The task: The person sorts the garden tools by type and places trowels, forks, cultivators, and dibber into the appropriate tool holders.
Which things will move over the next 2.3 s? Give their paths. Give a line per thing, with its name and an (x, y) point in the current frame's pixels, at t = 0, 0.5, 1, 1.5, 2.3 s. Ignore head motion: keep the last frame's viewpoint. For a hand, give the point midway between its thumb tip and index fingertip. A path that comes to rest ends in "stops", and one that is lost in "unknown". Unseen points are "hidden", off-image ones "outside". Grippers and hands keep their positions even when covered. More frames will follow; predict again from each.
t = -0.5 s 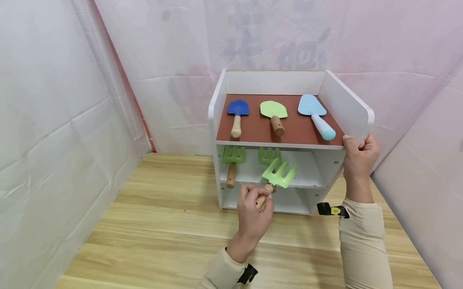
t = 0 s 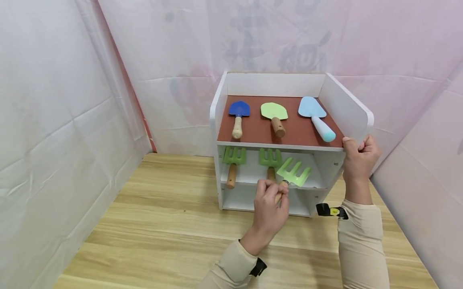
green garden fork with wooden handle: (291, 177) (293, 171) (296, 169) (301, 167) (304, 167)
left hand: (291, 194) (295, 185) (304, 180) (312, 183) (320, 191)

